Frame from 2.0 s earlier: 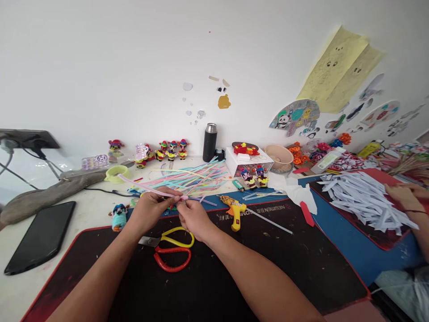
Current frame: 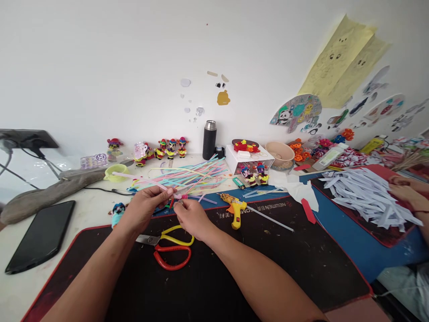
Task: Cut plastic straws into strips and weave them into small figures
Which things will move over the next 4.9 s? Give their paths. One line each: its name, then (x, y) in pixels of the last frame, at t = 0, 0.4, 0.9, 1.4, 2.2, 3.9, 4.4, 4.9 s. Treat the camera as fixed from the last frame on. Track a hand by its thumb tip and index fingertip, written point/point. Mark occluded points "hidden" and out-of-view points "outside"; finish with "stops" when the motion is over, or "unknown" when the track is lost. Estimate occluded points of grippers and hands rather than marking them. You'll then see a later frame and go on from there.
left hand: (175, 190)/(171, 198) (176, 191)/(171, 198) (176, 191)/(172, 197) (174, 188)/(170, 196) (172, 187)/(171, 190) (178, 191)/(175, 191) stops

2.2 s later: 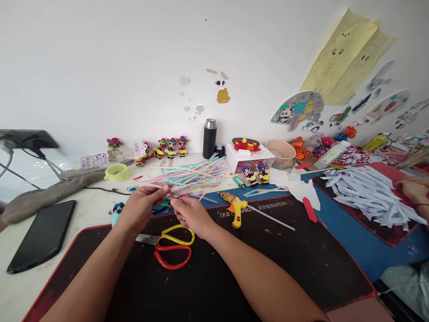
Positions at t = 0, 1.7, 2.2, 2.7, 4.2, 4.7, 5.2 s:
left hand: (172, 187)/(171, 189) (177, 190)/(175, 190) (178, 192)/(177, 191) (177, 191)/(176, 190) (171, 190)/(170, 192) (172, 189)/(171, 192) (169, 186)/(168, 189)

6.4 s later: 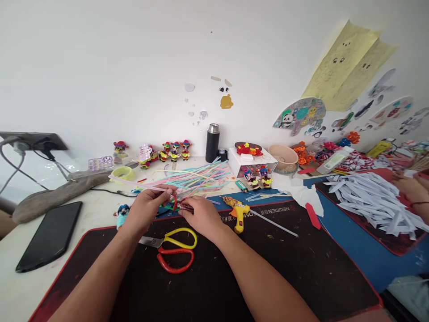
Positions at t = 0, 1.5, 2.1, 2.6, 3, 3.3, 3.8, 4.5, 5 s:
pale pink plastic straw: (156, 188) (157, 186) (145, 183) (133, 183) (125, 182) (124, 183) (132, 186) (146, 189) (140, 185)
scissors with red and yellow handles: (168, 247) (168, 247) (168, 247) (166, 246) (166, 250) (175, 254) (172, 242) (163, 260) (186, 238)
left hand: (176, 189)/(177, 190) (177, 190)/(177, 193) (167, 184)/(167, 189) (155, 178)/(160, 180) (149, 178)/(157, 180) (146, 178)/(157, 180) (152, 180)/(159, 182) (165, 183)/(165, 185) (153, 178)/(163, 184)
right hand: (179, 211)/(179, 207) (189, 189)/(187, 197) (185, 192)/(187, 198) (169, 258)/(172, 241) (171, 264)/(168, 250) (176, 266)/(175, 253) (167, 251)/(173, 237) (162, 257)/(168, 260) (191, 223)/(177, 231)

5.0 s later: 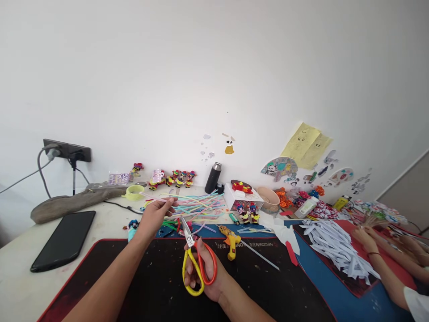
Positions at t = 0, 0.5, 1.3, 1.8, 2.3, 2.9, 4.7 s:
pale pink plastic straw: (162, 202) (167, 201) (173, 204) (176, 204) (175, 203) (176, 203) (184, 210)
scissors with red and yellow handles: (193, 252) (190, 243) (187, 236) (187, 238) (187, 238) (186, 241) (177, 267)
left hand: (176, 197)/(177, 204) (179, 201)/(181, 205) (183, 206)/(180, 216) (185, 207)/(180, 217) (185, 207)/(180, 217) (184, 207)/(180, 217) (185, 220)/(174, 228)
right hand: (201, 237)/(183, 248) (196, 229)/(178, 239) (186, 224)/(178, 235) (184, 226)/(179, 237) (183, 227)/(179, 238) (180, 232)/(178, 243) (165, 271)/(171, 271)

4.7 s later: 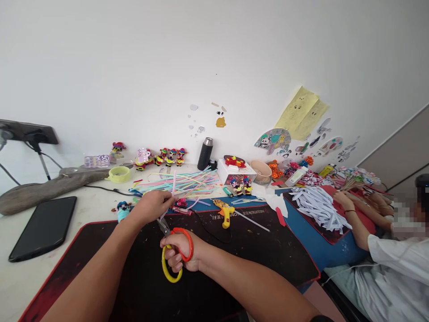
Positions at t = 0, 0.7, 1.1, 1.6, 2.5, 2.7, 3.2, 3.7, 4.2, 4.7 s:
pale pink plastic straw: (174, 188) (171, 190) (173, 190) (174, 191) (154, 180) (148, 185) (147, 183) (152, 192) (163, 199) (176, 189)
scissors with red and yellow handles: (171, 241) (171, 240) (171, 242) (167, 246) (161, 253) (165, 252) (161, 256) stops
left hand: (176, 197)/(165, 207) (175, 195)/(165, 206) (175, 196)/(167, 206) (176, 198)/(167, 208) (164, 185)/(161, 193) (155, 184)/(156, 184) (156, 182)/(156, 180) (159, 192)/(158, 194) (156, 207)/(158, 209) (180, 192)/(173, 198)

